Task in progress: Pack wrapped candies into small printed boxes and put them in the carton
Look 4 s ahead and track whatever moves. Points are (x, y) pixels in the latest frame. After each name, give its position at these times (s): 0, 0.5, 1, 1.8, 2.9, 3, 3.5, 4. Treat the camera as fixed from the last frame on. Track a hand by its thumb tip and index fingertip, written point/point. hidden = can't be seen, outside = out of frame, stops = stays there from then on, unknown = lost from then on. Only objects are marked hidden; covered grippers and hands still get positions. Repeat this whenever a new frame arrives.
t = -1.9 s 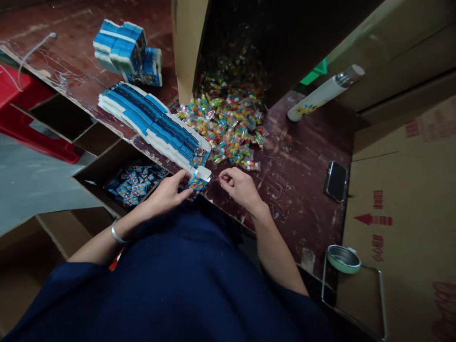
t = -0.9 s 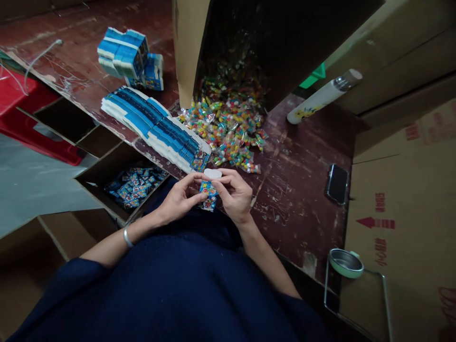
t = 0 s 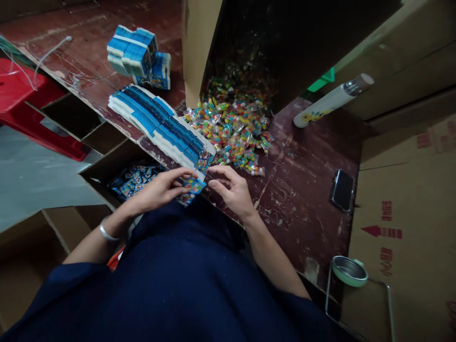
small blue printed box: (204, 161) (207, 163) (200, 185) (210, 183) (202, 191) (202, 191) (205, 192) (205, 199)
left hand: (191, 191)/(197, 179) (191, 172)/(188, 175) (202, 191)/(212, 183) (211, 188)/(209, 168) (206, 187)/(197, 173) (206, 188)/(197, 173) (207, 191)/(206, 171) (209, 193)/(208, 184)
right hand: (207, 181)/(207, 173) (212, 176)/(208, 177) (202, 195)/(206, 170) (216, 179)/(219, 167) (211, 180)/(214, 176) (209, 181)/(214, 183) (209, 172)/(216, 178) (210, 192)/(209, 191)

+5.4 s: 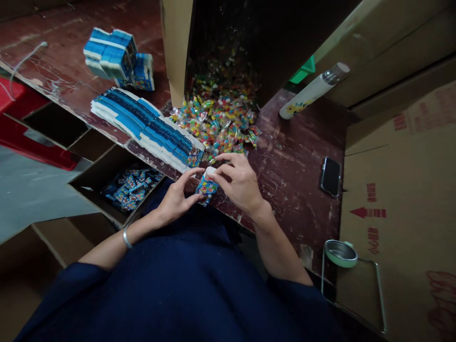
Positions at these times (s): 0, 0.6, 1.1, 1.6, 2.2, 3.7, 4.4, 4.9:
small blue printed box: hidden hidden hidden (194, 159) (193, 162) (200, 179) (195, 186) (192, 194)
left hand: (206, 197)/(205, 172) (207, 191)/(196, 174) (200, 194)/(200, 170) (145, 180)/(153, 168) (181, 176)/(177, 179) (204, 186)/(201, 162) (194, 190)/(194, 168) (196, 192)/(196, 177)
right hand: (210, 173)/(212, 179) (206, 176)/(210, 171) (202, 173)/(207, 178) (210, 170)/(214, 163) (197, 171)/(196, 173) (200, 169)/(208, 160) (199, 171)/(203, 173) (201, 178)/(200, 183)

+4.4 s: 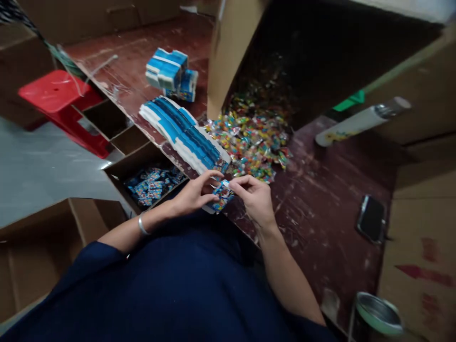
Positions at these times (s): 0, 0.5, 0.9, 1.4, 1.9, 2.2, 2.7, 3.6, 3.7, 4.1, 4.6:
small blue printed box: (221, 196) (218, 203) (202, 220) (225, 191) (227, 189) (225, 195) (226, 197) (228, 200) (226, 200) hidden hidden
small blue printed box: hidden hidden hidden hidden hidden hidden hidden hidden hidden (220, 171) (216, 180)
wrapped colorful candy: hidden hidden (263, 180) (249, 181) (237, 185) hidden hidden hidden hidden hidden hidden
left hand: (219, 199)/(223, 178) (222, 202)/(222, 187) (202, 218)/(211, 206) (220, 196)/(217, 190) (225, 200)/(221, 190) (226, 203)/(222, 187) (230, 203)/(221, 187) (229, 205)/(231, 182) (229, 203)/(231, 186) (181, 176)/(187, 160) (215, 168)/(214, 175)
right hand: (228, 182)/(231, 185) (230, 190)/(227, 194) (256, 178)/(261, 177) (259, 178)/(261, 183) (247, 183)/(246, 187) (236, 190)/(233, 191) (229, 191)/(231, 182) (234, 185)/(238, 192) (236, 185)/(236, 195) (213, 186)/(220, 172) (226, 196)/(221, 194)

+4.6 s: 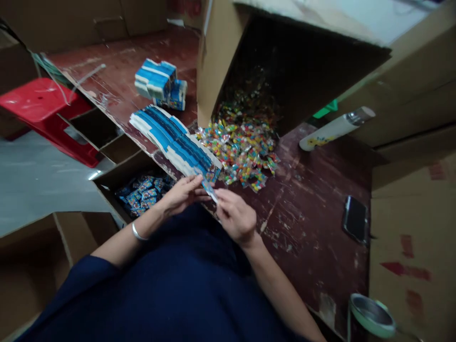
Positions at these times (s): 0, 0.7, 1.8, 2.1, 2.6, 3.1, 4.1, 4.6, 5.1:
small blue printed box: (208, 189) (211, 202) (214, 203) (212, 206) (212, 209) (201, 232) (224, 200) (222, 210) (219, 208)
left hand: (206, 177)/(206, 184) (216, 206)/(226, 201) (217, 203)/(214, 191) (215, 202)/(206, 190) (215, 206)/(217, 190) (204, 227)/(208, 212) (224, 211)/(220, 187) (225, 212)/(217, 193) (218, 214)/(222, 192)
right hand: (219, 205)/(213, 203) (216, 208)/(218, 190) (222, 193)/(222, 195) (218, 192)/(223, 194) (220, 193)/(222, 200) (252, 191)/(257, 188) (233, 199)/(231, 189) (226, 199)/(231, 198) (223, 195)/(228, 199)

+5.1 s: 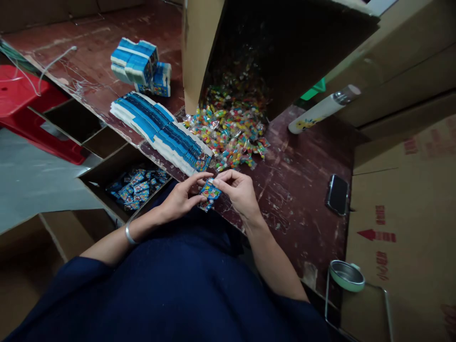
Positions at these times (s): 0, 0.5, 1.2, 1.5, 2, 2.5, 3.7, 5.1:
small blue printed box: (209, 194) (159, 177) hidden hidden hidden hidden hidden hidden
small blue printed box: hidden (200, 164) (201, 167) (199, 168) (194, 175) (202, 196) stops
left hand: (208, 199)/(211, 177) (162, 182)/(172, 170) (191, 182)/(187, 182) (191, 180)/(187, 178) (191, 167)/(192, 172) (207, 199)/(211, 193) (208, 198)/(206, 178) (203, 198)/(205, 192)
right hand: (211, 180)/(217, 184) (213, 178)/(213, 172) (197, 181)/(200, 170) (201, 178)/(199, 175) (201, 201)/(194, 201) (209, 192)/(219, 192) (211, 183)/(214, 183) (243, 161)/(246, 153)

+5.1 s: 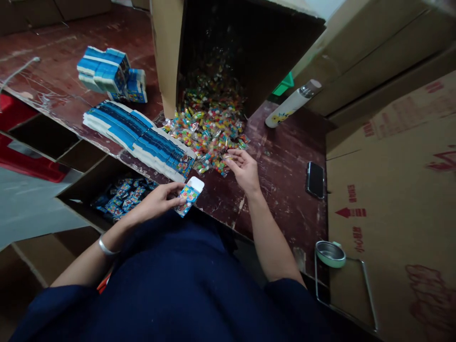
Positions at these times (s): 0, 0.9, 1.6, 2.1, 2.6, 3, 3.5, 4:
small blue printed box: (188, 197) (202, 193) (200, 196) (194, 196) (149, 183) hidden hidden hidden
small blue printed box: hidden hidden hidden hidden (184, 165) (184, 167) (181, 185) (187, 188)
left hand: (189, 201)/(192, 194) (203, 197)/(199, 190) (202, 195)/(192, 184) (194, 197)/(193, 176) (155, 186)/(160, 176) (167, 181)/(165, 180) (181, 182)/(188, 176) (190, 188)/(192, 187)
right hand: (225, 160)/(228, 152) (208, 179)/(209, 187) (204, 186)/(206, 182) (195, 181)/(201, 185) (183, 183)/(187, 170) (186, 181)/(185, 179) (187, 205)/(186, 183) (195, 189)/(201, 185)

